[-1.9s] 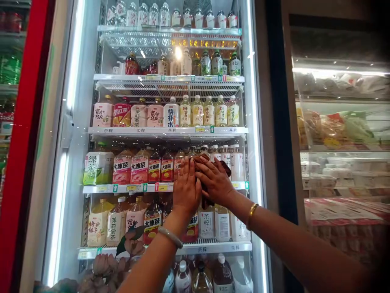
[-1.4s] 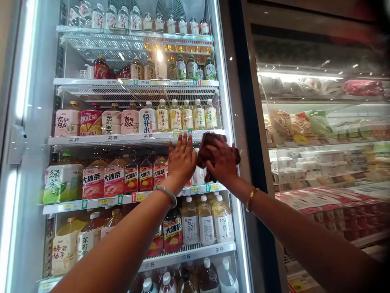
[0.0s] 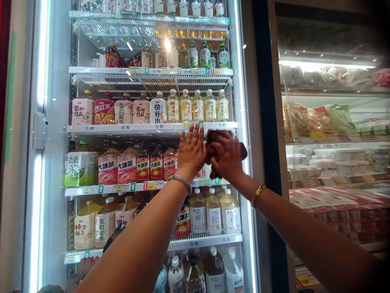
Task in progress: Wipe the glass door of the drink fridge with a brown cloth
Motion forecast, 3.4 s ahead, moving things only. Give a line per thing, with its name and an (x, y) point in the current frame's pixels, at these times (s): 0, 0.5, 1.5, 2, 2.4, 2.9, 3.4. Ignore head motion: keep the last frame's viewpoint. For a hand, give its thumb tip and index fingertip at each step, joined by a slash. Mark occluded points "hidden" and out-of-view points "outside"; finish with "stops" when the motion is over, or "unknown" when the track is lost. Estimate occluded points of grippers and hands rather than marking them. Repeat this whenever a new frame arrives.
brown cloth: (224, 151) (230, 160) (224, 168) (226, 175) (235, 164) (239, 157) (233, 149)
left hand: (204, 145)/(203, 127) (202, 156)/(202, 138) (202, 165)/(201, 146) stops
right hand: (213, 153)/(212, 142) (218, 164)/(218, 157) (213, 174)/(209, 167) (212, 178)/(211, 173) (220, 167)/(219, 160) (226, 162)/(225, 155) (220, 157)/(217, 148)

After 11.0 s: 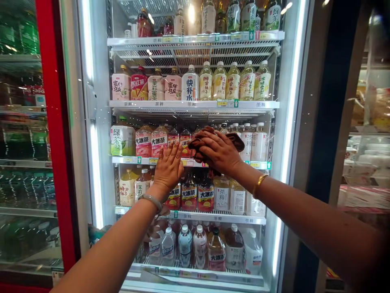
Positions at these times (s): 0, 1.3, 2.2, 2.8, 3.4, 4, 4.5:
brown cloth: (214, 146) (198, 151) (210, 164) (205, 169) (192, 159) (180, 164) (165, 154)
left hand: (181, 163)/(182, 145) (180, 160)/(179, 145) (177, 169)/(177, 150) (176, 177)/(175, 156) (194, 178)/(183, 155) (192, 182)/(185, 160) (171, 159)/(171, 150)
right hand: (202, 156)/(198, 150) (186, 158)/(181, 151) (201, 176)/(193, 171) (197, 179)/(189, 174) (193, 167)/(188, 148) (186, 181)/(179, 165) (184, 163)/(177, 150)

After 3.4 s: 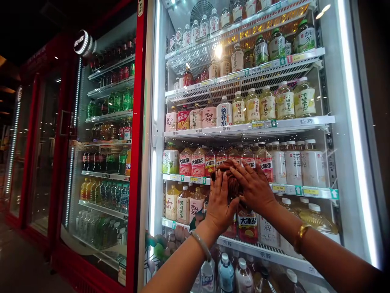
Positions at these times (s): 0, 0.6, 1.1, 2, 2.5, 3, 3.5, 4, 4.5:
brown cloth: (233, 179) (221, 183) (207, 173) (209, 187) (176, 172) (163, 132) (158, 99) (156, 82) (172, 47)
left hand: (236, 199)/(225, 176) (233, 203)/(226, 180) (212, 178)/(212, 170) (208, 189)/(212, 178) (182, 177)/(183, 168) (165, 134)/(166, 128) (159, 112)/(153, 95) (157, 83)/(159, 89) (162, 46)/(164, 44)
right hand: (234, 187)/(228, 169) (228, 200)/(221, 184) (225, 183)/(218, 170) (218, 186)/(215, 172) (185, 189)/(178, 178) (168, 151)/(160, 140) (161, 105)/(154, 97) (159, 84)/(154, 79) (175, 60)/(173, 49)

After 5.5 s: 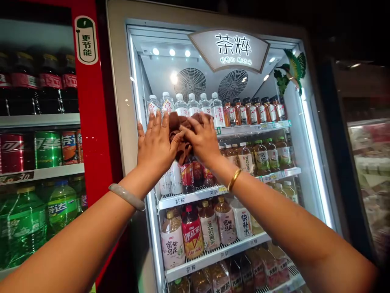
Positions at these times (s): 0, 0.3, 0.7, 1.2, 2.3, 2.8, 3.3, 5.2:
brown cloth: (185, 133) (170, 132) (181, 146) (207, 136) (155, 236) (135, 245) (138, 242) hidden
left hand: (184, 132)/(168, 112) (165, 135)/(152, 119) (176, 142)/(164, 124) (176, 144)/(165, 126) (140, 254)/(132, 226) outside/(139, 271) (151, 288)/(141, 272) unknown
right hand: (187, 135)/(178, 126) (165, 151)/(161, 133) (179, 155)/(175, 146) (205, 147)/(204, 135) (158, 239)/(151, 233) (137, 262)/(134, 252) (139, 254)/(138, 244) unknown

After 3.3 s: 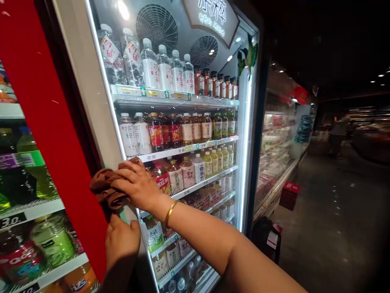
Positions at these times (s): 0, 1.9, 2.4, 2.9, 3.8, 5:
brown cloth: (113, 187) hidden hidden hidden outside outside
glass door of the drink fridge: (192, 163) hidden hidden (378, 185) outside outside

